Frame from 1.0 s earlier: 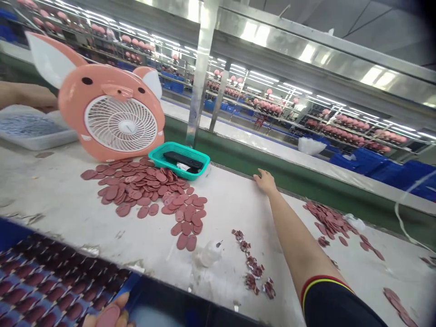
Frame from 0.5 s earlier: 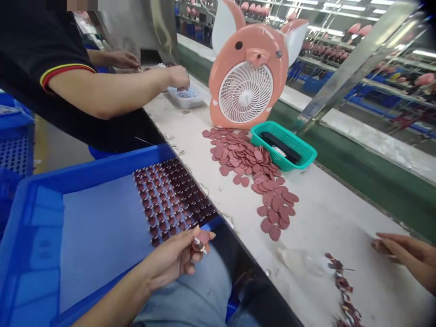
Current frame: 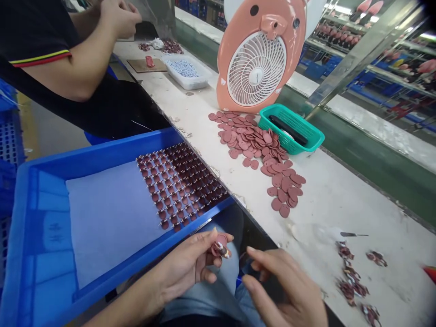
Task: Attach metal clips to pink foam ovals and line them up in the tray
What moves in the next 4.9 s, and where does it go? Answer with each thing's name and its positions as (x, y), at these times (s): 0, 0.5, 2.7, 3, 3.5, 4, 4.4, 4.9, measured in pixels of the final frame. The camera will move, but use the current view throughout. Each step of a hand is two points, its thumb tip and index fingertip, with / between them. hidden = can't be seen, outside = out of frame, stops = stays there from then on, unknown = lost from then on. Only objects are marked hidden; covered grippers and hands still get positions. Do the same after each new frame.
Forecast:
pink foam oval with metal clip: (220, 245) (229, 239) (162, 224) (162, 225) (167, 224) stops
translucent glue bottle: (317, 238) (317, 238) (317, 238) (317, 238) (317, 238) (317, 238) (314, 228) (317, 231)
left hand: (219, 228)/(229, 239) (217, 243)/(215, 238) (163, 225)/(162, 220) (162, 226)/(160, 221) unknown
right hand: (238, 273)/(239, 251) (228, 250)/(229, 241) unknown

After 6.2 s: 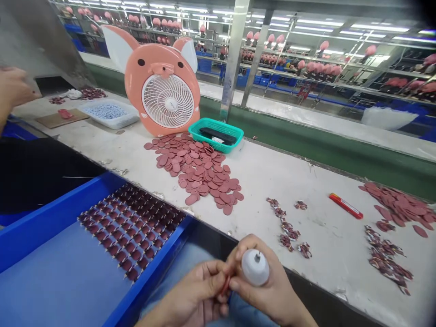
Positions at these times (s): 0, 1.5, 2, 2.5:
translucent glue bottle: (255, 268) (288, 139) (305, 220) (303, 315)
pink foam oval: (225, 284) hidden (205, 258) (211, 273)
right hand: (231, 282)/(240, 261) (278, 143)/(282, 143) (301, 213)/(303, 206) outside/(287, 282)

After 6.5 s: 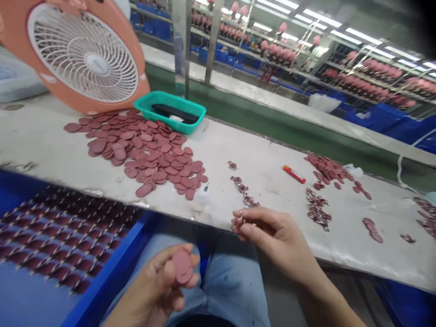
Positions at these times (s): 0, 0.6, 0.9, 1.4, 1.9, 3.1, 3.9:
pink foam oval: (182, 267) (159, 300) (157, 300) (150, 307) (138, 315) (143, 312) outside
metal clip: (238, 224) (187, 283) (182, 287) (178, 295) (173, 313) (182, 295) (174, 300)
left hand: (181, 258)/(185, 249) (175, 280)/(188, 280) (174, 277)/(188, 279) (170, 279)/(185, 285) (172, 293)/(183, 285) (175, 278)/(187, 284) (168, 288)/(183, 277)
right hand: (238, 223)/(231, 220) (191, 292)/(181, 285) (189, 294)/(170, 291) (187, 298)/(170, 299) (184, 317)/(162, 315) (193, 309)/(177, 283) (181, 306)/(175, 307)

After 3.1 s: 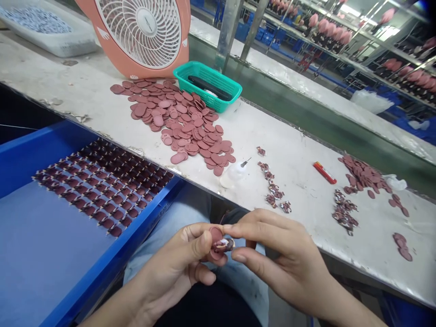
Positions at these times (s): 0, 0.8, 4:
pink foam oval: (215, 240) (211, 243) (28, 185)
metal clip: (223, 244) (214, 247) hidden
left hand: (217, 230)/(223, 239) (211, 236)/(217, 233) (110, 156)/(106, 146)
right hand: (235, 257)/(223, 233) (221, 253)/(216, 252) (223, 183)/(246, 165)

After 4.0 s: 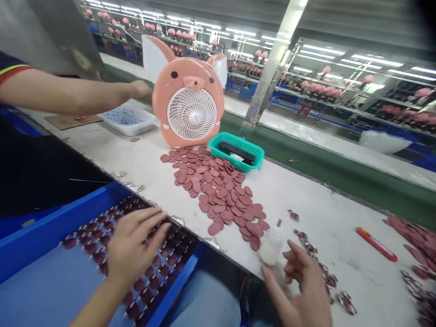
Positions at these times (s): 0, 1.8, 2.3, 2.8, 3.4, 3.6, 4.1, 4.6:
translucent glue bottle: (271, 245) (271, 245) (274, 223) (358, 324) outside outside hidden hidden
right hand: (271, 267)/(292, 243) outside (279, 231)/(282, 222) outside/(348, 309) outside outside unknown

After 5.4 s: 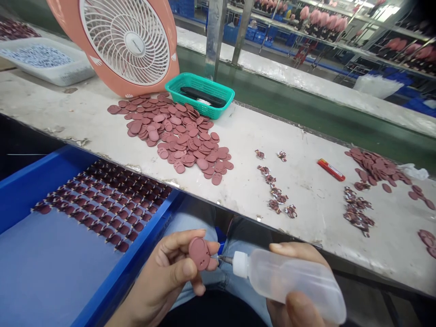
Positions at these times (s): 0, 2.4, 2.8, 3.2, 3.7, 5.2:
translucent glue bottle: (290, 281) (236, 183) stops
pink foam oval: (199, 253) (199, 242) (212, 273) (208, 269) (205, 264) (200, 263)
metal clip: (290, 211) (306, 223) (238, 267) (222, 267) (216, 265) (208, 270)
left hand: (201, 259)/(201, 232) (203, 239)/(198, 224) (214, 273)/(217, 249) (208, 269)/(215, 250) (209, 264)/(213, 247) (199, 263)/(207, 252)
right hand: (285, 290)/(271, 251) (308, 215)/(295, 207) (236, 280)/(232, 267) (223, 278)/(218, 267) (220, 271)/(214, 269) (214, 275)/(203, 266)

